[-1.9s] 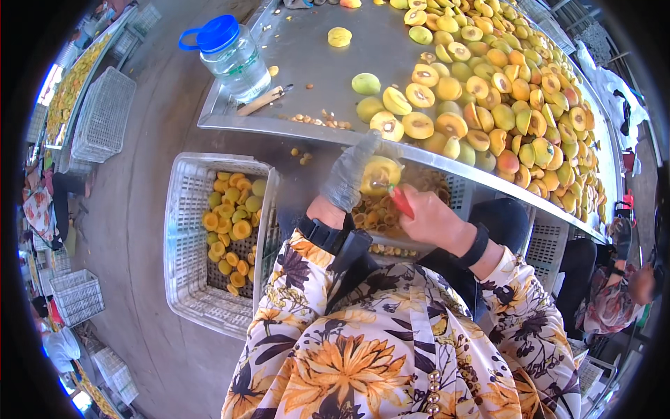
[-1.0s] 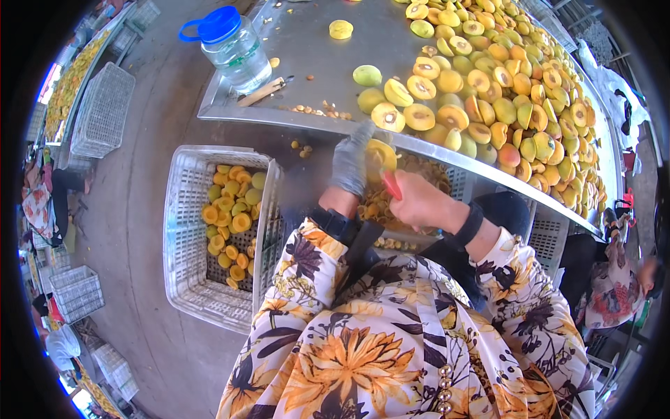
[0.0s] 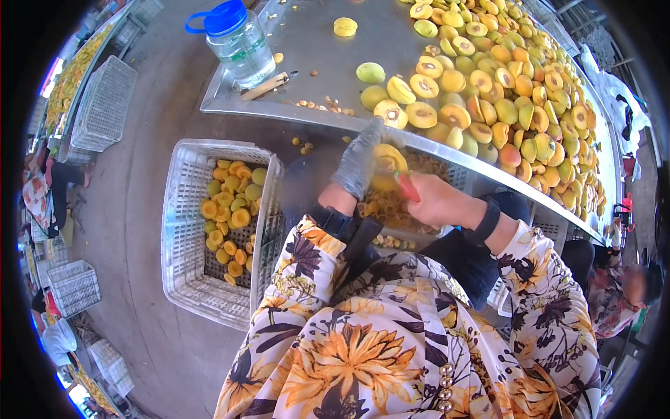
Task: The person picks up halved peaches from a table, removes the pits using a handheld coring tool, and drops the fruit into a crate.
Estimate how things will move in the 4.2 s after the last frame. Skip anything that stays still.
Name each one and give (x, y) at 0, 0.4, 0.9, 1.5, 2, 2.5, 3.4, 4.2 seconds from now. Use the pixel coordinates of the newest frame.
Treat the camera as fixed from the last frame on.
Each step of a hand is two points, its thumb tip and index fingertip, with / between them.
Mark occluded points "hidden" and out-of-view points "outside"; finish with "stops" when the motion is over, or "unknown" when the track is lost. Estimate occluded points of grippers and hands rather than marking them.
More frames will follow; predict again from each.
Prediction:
red-handled coring tool: (405, 185) (398, 168) (401, 185) (402, 190) (397, 181) (391, 186) (393, 185) (392, 176)
yellow peach half: (388, 162) (379, 147) (388, 160) (390, 168) (383, 155) (385, 158) (388, 158) (380, 151)
left hand: (377, 119)/(397, 142) (354, 115)/(377, 123) (386, 125)/(393, 135) (395, 135)/(403, 143) (369, 119)/(384, 126) (377, 120)/(387, 132) (382, 127)/(386, 131) (364, 118)/(382, 121)
right hand: (413, 197)/(408, 189) (394, 191)/(396, 190) (410, 201)/(405, 193) (403, 214)/(401, 210) (400, 199)/(395, 194) (386, 211)/(382, 208) (389, 209)/(383, 206) (384, 202)/(379, 194)

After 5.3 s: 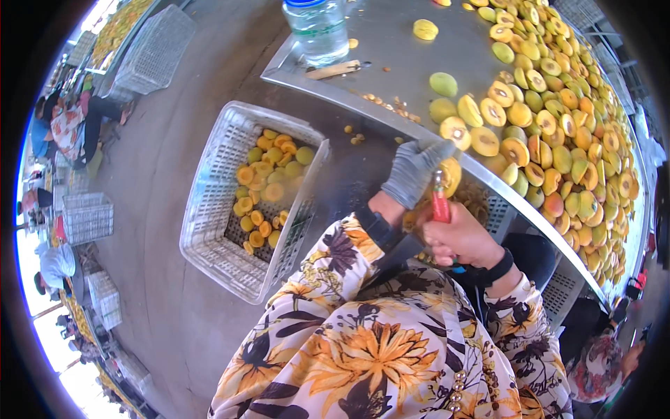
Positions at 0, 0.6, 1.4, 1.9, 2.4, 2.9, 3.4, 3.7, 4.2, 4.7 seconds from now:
red-handled coring tool: (441, 204) (434, 200) (423, 217) (430, 225) (443, 224) (505, 234) (472, 236) (475, 239) (485, 235) (474, 240)
yellow peach half: (448, 176) (440, 169) (432, 188) (438, 191) (445, 184) (425, 166) (339, 172) (263, 197) hidden hidden
peach pit with yellow flesh: hidden hidden hidden hidden hidden (509, 206) (474, 211) (473, 212) (483, 219) (477, 219)
left hand: (448, 143)/(450, 146) (438, 134)/(449, 142) (425, 136)/(443, 162) (438, 138)/(450, 163) (437, 129)/(452, 152) (390, 117)/(429, 134) (302, 136)/(323, 137) (262, 163)/(261, 164) (492, 242)/(495, 198) (489, 226)/(487, 210)
right hand: (430, 227)/(424, 223) (421, 220)/(419, 216) (413, 231)/(418, 235) (424, 240)/(422, 236) (429, 249)/(425, 240) (485, 245)/(484, 241) (459, 241)/(466, 234) (469, 240)/(480, 231) (487, 242)/(499, 228) (471, 254)/(483, 235)

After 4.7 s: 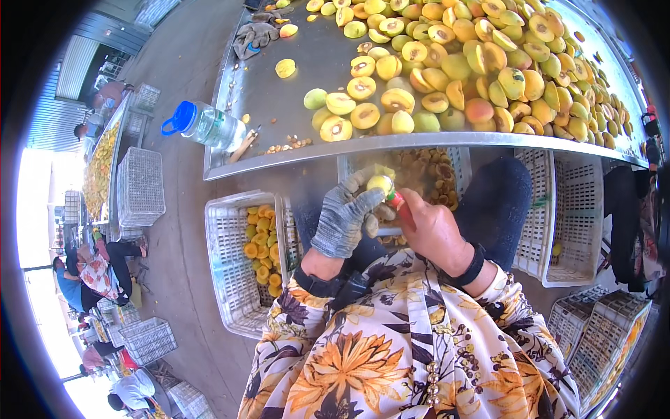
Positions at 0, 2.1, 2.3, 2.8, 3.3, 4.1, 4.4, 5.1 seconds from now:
red-handled coring tool: (398, 203) (404, 140) (428, 137) (393, 182) (391, 190) (393, 194) (390, 201) (389, 200)
yellow peach half: (336, 130) (380, 140) (389, 140) (358, 158) (379, 162) (386, 166) (384, 175) (384, 174)
left hand: (380, 186)/(383, 172) (387, 166)/(371, 92) (358, 126)/(363, 110) (331, 150)/(347, 143) (355, 154)/(365, 136) (358, 149)/(374, 139) (371, 145)/(388, 148) (375, 146)/(385, 144)
right hand: (404, 217)/(403, 194) (390, 151)/(396, 142) (400, 138)/(397, 139) (387, 193)/(396, 176) (389, 203)/(397, 195) (389, 209)/(395, 199) (391, 215)/(393, 203) (388, 217)/(391, 202)

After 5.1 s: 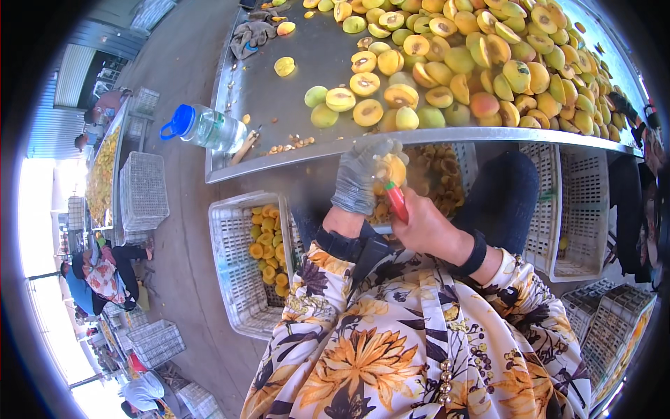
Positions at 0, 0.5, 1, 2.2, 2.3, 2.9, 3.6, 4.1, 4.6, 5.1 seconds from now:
red-handled coring tool: (396, 198) (382, 197) (377, 205) (410, 188) (416, 186) (432, 156) (419, 147) (401, 195) (395, 197) (420, 200)
yellow peach half: (390, 172) (378, 164) (373, 182) hidden hidden hidden hidden hidden hidden hidden
yellow peach half: (367, 113) (367, 113) (367, 113) (367, 113) (367, 113) (369, 108) (377, 160) (381, 167) (379, 167) (368, 170)
left hand: (380, 143)/(391, 141) (366, 137)/(373, 136) (355, 156)/(375, 155) (268, 163)/(252, 158) (284, 143)/(266, 137) (385, 123)/(371, 106) (359, 137)/(375, 141) (364, 139)/(379, 142) (377, 136)/(387, 146) (356, 143)/(369, 147)
right hand: (396, 215)/(399, 200) (382, 217)/(378, 208) (386, 224)/(380, 217) (413, 201)/(418, 173) (414, 200)/(420, 173) (417, 167)/(424, 151) (407, 162)/(423, 149) (406, 207)/(413, 197) (396, 224)/(392, 220) (423, 220)/(416, 217)

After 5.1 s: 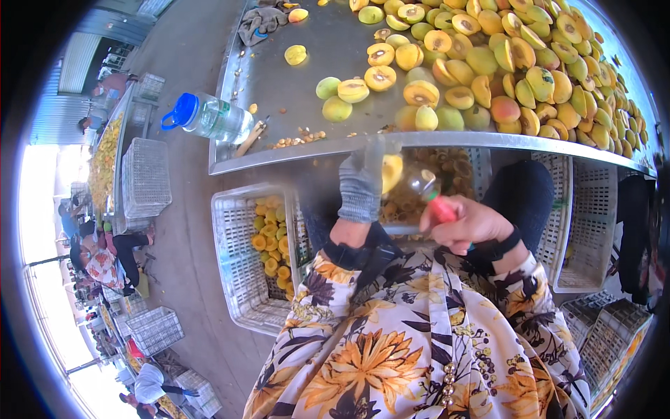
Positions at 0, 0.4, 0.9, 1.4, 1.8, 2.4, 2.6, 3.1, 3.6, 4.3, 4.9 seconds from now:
red-handled coring tool: (439, 205) (430, 201) (434, 194) (413, 180) (407, 195) (410, 194) (407, 192) (412, 192) (426, 160) (408, 182) (399, 202)
green-yellow peach half: (337, 109) (337, 109) (342, 104) (394, 150) (398, 163) (406, 161) (399, 165) (408, 161) (397, 179) (393, 157) (392, 176)
left hand: (378, 139)/(389, 144) (289, 170)/(270, 160) (345, 103)/(337, 91) (362, 124)/(387, 125) (379, 128)/(397, 137) (384, 132)/(403, 138) (383, 129)/(403, 140) (385, 130)/(405, 136) (385, 117)/(414, 143) (362, 127)/(387, 129) (393, 129)/(407, 157)
right hand: (440, 226)/(433, 222) (437, 208)/(439, 197) (430, 202)/(434, 186) (406, 192)/(417, 184) (408, 207)/(412, 196) (409, 208)/(412, 194) (411, 205)/(414, 192) (409, 207)/(413, 193) (414, 176)/(425, 155) (399, 195)/(411, 190) (400, 215)/(403, 206)

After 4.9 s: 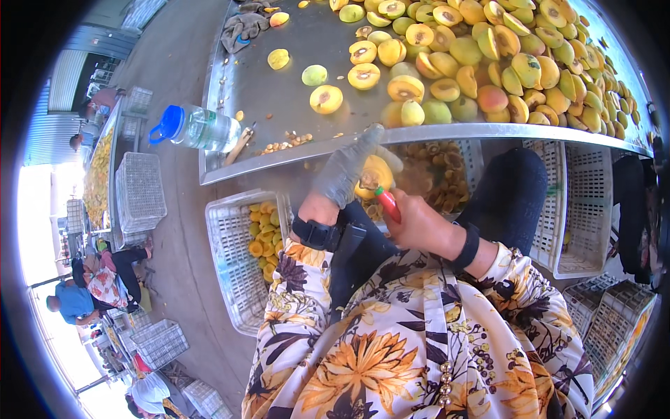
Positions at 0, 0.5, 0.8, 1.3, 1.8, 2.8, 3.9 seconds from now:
red-handled coring tool: (386, 201) (384, 199) (386, 202) (418, 182) (406, 193) (428, 131) (411, 190)
green-yellow peach half: (374, 176) (374, 171) (375, 178) (364, 159) (272, 223) hidden hidden
yellow peach half: (326, 100) (326, 100) (326, 100) (326, 100) (326, 100) (393, 143) (396, 161)
left hand: (373, 128)/(390, 155) (348, 131)/(373, 135) (369, 142)/(386, 154) (333, 119)/(373, 127) (270, 197)/(267, 190) (393, 147)/(370, 105) (378, 148)/(381, 130)
right hand: (389, 213)/(390, 205) (385, 218)/(384, 215) (384, 229)/(380, 226) (419, 216)/(401, 211) (409, 209)/(414, 188) (408, 146)/(407, 140) (404, 203)/(416, 194)

